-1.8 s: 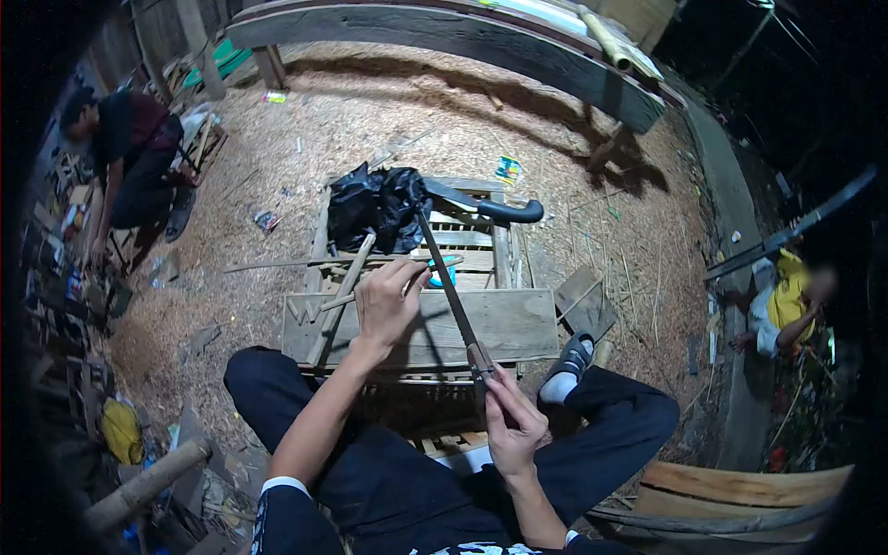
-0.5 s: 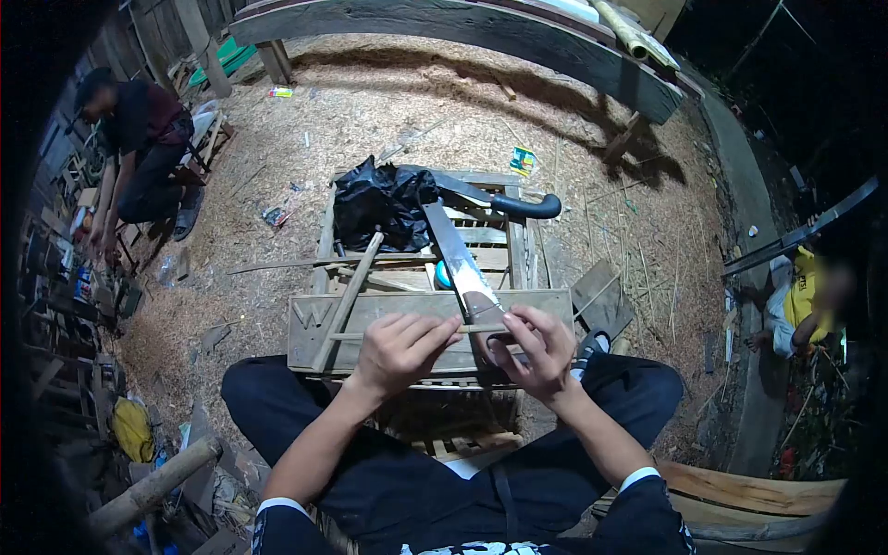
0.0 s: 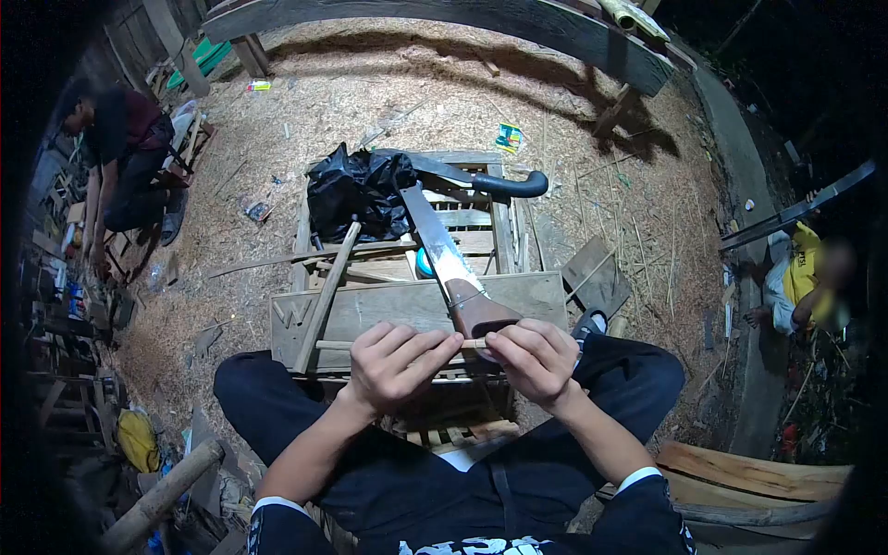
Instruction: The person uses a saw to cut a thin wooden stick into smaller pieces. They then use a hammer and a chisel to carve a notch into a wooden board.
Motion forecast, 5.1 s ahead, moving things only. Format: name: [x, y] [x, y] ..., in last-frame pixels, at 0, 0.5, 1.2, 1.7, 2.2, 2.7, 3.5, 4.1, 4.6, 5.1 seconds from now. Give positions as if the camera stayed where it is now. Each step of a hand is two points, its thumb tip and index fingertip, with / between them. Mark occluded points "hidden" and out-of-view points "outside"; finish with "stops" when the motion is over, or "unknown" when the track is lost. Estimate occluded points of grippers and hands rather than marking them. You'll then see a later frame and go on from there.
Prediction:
hand saw with brown wooden handle: [451, 268] [451, 268] [451, 268] [451, 268] [451, 268] [451, 268] [451, 268] [451, 268] [481, 275] [574, 292]
thin short wooden stick: [412, 345] [410, 347] [416, 351] [416, 352] [419, 351] [420, 352] [418, 347] [391, 312] [382, 304] [463, 317]
left hand: [440, 351]/[458, 331] [443, 356]/[458, 346] [443, 364]/[457, 355] [446, 365]/[460, 354] [449, 358]/[461, 351] [447, 357]/[460, 350] [446, 356]/[463, 340] [429, 318]/[435, 304] [417, 303]/[419, 288] [499, 318]/[500, 307]
right hand: [490, 346]/[489, 330] [495, 347]/[500, 338] [495, 355]/[512, 355] [493, 359]/[520, 357] [494, 358]/[522, 347] [486, 362]/[522, 346] [485, 357]/[517, 337] [473, 341]/[486, 299] [507, 336]/[518, 291] [571, 364]/[588, 342]

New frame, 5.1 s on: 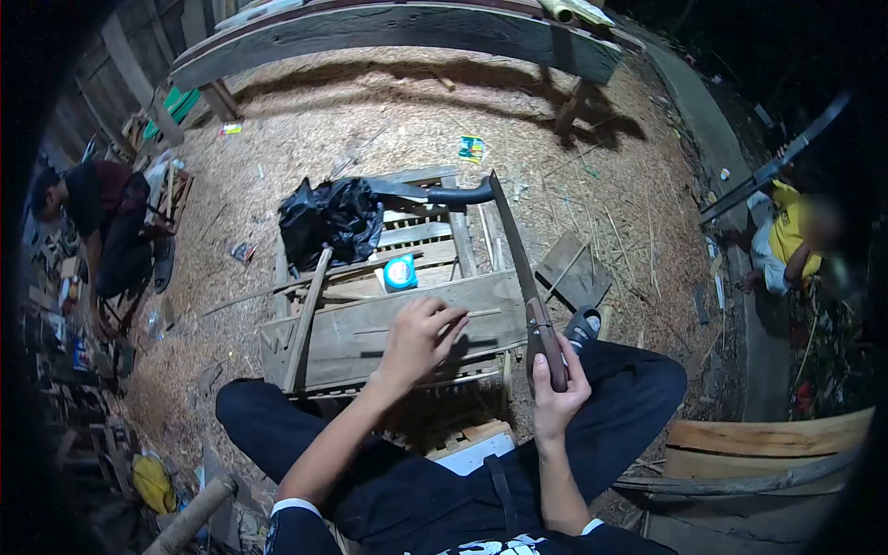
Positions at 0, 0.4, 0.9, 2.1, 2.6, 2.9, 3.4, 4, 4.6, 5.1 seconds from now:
hand saw with brown wooden handle: [527, 283] [563, 297] [555, 298] [554, 312] [555, 331] [550, 302] [550, 291] [551, 291] [547, 290] [554, 326]
thin short wooden stick: [427, 322] [488, 296] [490, 295] [489, 299] stops
left hand: [461, 319]/[461, 309] [523, 298]/[528, 284] [531, 298]/[527, 291] [523, 303]/[519, 294] stops
right hand: [536, 353]/[553, 330] [562, 358]/[575, 343] [550, 357]/[563, 342] [548, 367]/[562, 346] [549, 394]/[565, 373] [547, 351]/[559, 334] [544, 326]/[555, 313] [546, 322]/[559, 307] [546, 317]/[557, 304] [552, 379]/[562, 359]

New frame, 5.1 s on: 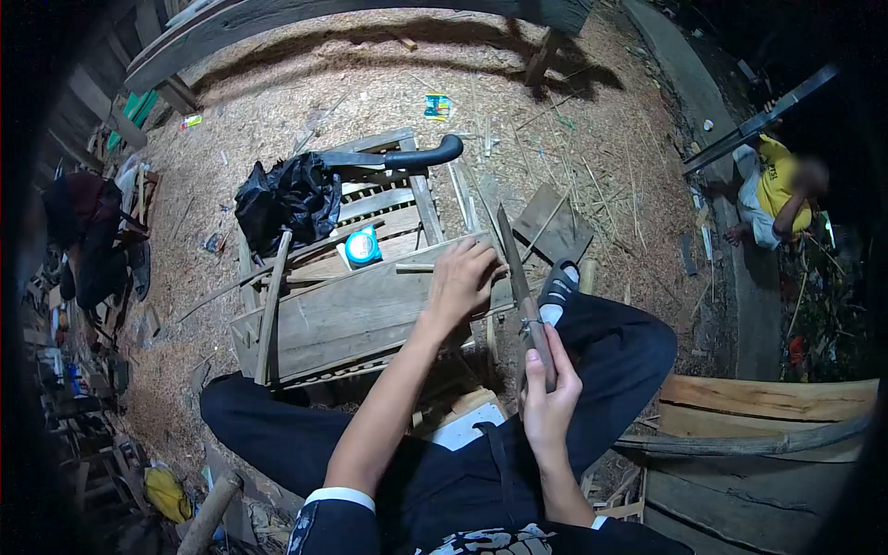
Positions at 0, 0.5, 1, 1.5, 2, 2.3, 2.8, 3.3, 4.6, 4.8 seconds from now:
hand saw with brown wooden handle: [524, 296] [527, 308] [517, 265] [516, 266] [520, 286] [524, 298] [530, 301] [516, 260] [532, 300] [530, 284]
right hand: [528, 351]/[539, 328] [537, 367]/[545, 345] [521, 317]/[531, 297] [518, 325]/[526, 308] [531, 347]/[538, 329] [533, 355]/[539, 335] [550, 345]/[554, 325] [523, 315]/[530, 298] [546, 347]/[554, 327] [546, 322]/[554, 301]

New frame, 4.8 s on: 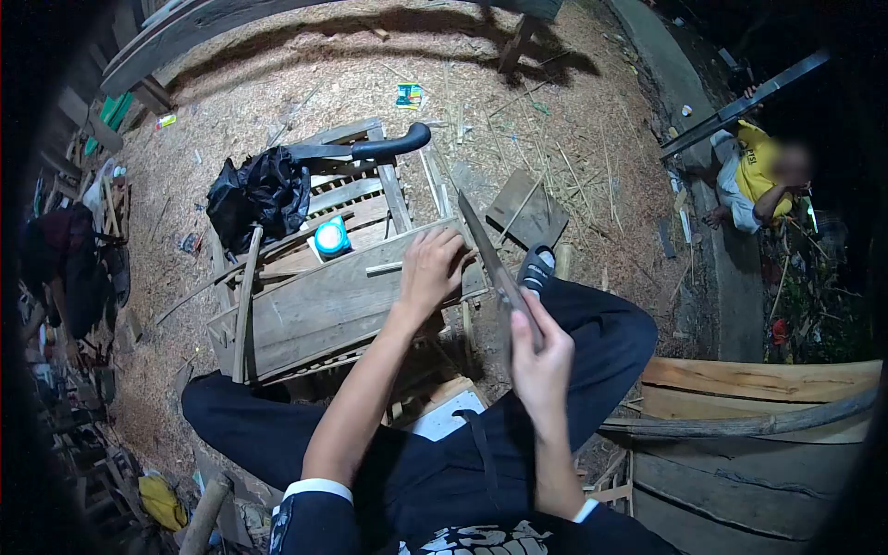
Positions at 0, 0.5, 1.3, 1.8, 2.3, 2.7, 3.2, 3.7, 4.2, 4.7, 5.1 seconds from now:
hand saw with brown wooden handle: [498, 269] [502, 275] [498, 282] [501, 291] [494, 274] [501, 289] [504, 298] [496, 286] [445, 286] [296, 298] [265, 291]
thin short wooden stick: [423, 261] [423, 260] [424, 262] [424, 261] [422, 262] [422, 264] [425, 262] [424, 263] [365, 266] [230, 312] [198, 323]
left hand: [469, 252]/[460, 245] [471, 251]/[461, 243] [467, 252]/[461, 243] [469, 250]/[461, 244] [470, 255]/[460, 247] [468, 254]/[460, 248] [472, 251]/[461, 244] [474, 250]/[459, 248] [415, 251]/[413, 238] [257, 280]/[251, 268] [210, 289]/[207, 277]
right hand: [516, 307]/[525, 285] [518, 334]/[521, 316] [515, 339]/[523, 316] [518, 345]/[526, 322] [507, 326]/[515, 305] [516, 341]/[523, 319] [517, 355]/[524, 331] [505, 339]/[515, 319] [469, 362]/[478, 331] [348, 372]/[349, 339] [315, 361]/[312, 333]

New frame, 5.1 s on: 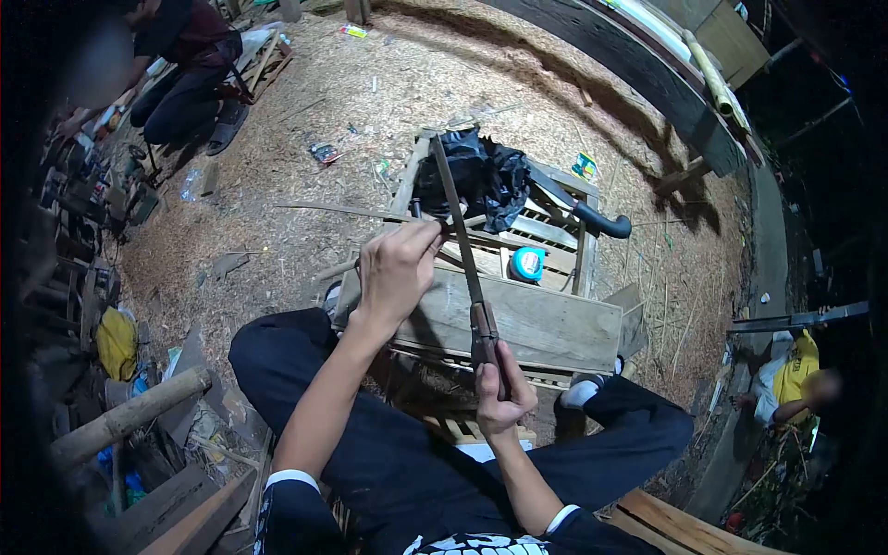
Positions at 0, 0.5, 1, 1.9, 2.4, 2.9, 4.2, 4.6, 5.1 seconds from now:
hand saw with brown wooden handle: [472, 273] [479, 271] [549, 260] [538, 270] stops
thin short wooden stick: [386, 253] [381, 256] [418, 295] [489, 306] [494, 303] [497, 309] [511, 321] [507, 326] [505, 319]
left hand: [429, 233]/[432, 220] [413, 251]/[421, 238] [455, 303]/[466, 293] [525, 326]/[542, 321] [536, 336]/[541, 320] [539, 345]/[541, 331] [550, 343]/[553, 331] [547, 344]/[548, 333] [538, 339]/[551, 327]
right hand: [480, 361]/[495, 337] [493, 369]/[512, 340] [543, 319]/[555, 294] [549, 339]/[561, 319] [546, 352]/[553, 332] [549, 359]/[555, 339] [565, 353]/[571, 340] [560, 353]/[566, 340] [560, 351]/[565, 335]

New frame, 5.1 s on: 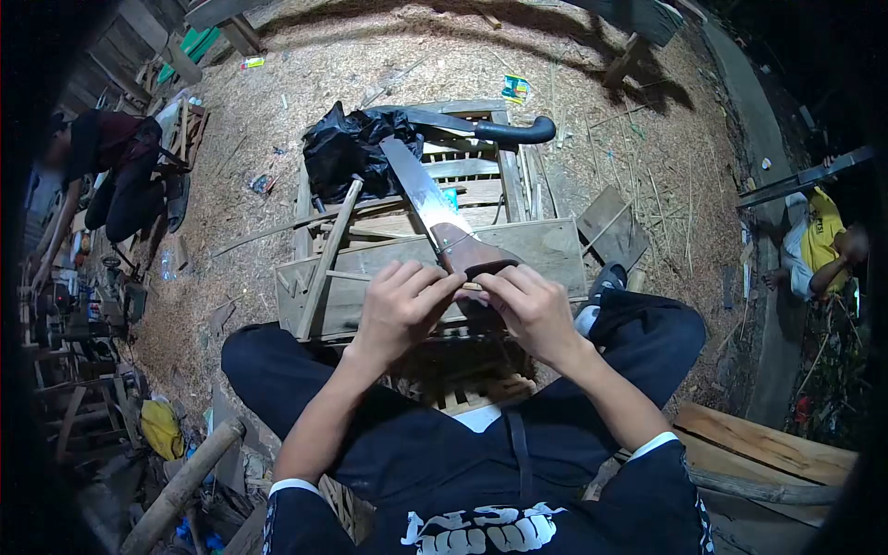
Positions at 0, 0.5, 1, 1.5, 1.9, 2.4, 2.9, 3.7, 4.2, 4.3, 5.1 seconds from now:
hand saw with brown wooden handle: [440, 215] [440, 215] [471, 226] [609, 265] [613, 269] [612, 269] [614, 292] stops
thin short wooden stick: [404, 282] [389, 274] [373, 279] [528, 254] [541, 252] stops
left hand: [453, 290]/[459, 274] [427, 280]/[428, 262] [409, 274]/[404, 260] [559, 264]/[569, 251] [572, 265]/[583, 249] [572, 262]/[583, 248] [569, 260]/[580, 247] [567, 267]/[582, 250] [570, 263]/[582, 249] [570, 265]/[581, 250] [582, 264]/[580, 255]
right hand: [486, 296]/[482, 277] [469, 309]/[484, 264] [498, 285]/[511, 250] [605, 332]/[619, 313] [606, 331]/[616, 315] [605, 330]/[617, 310] [609, 356]/[621, 337] stops

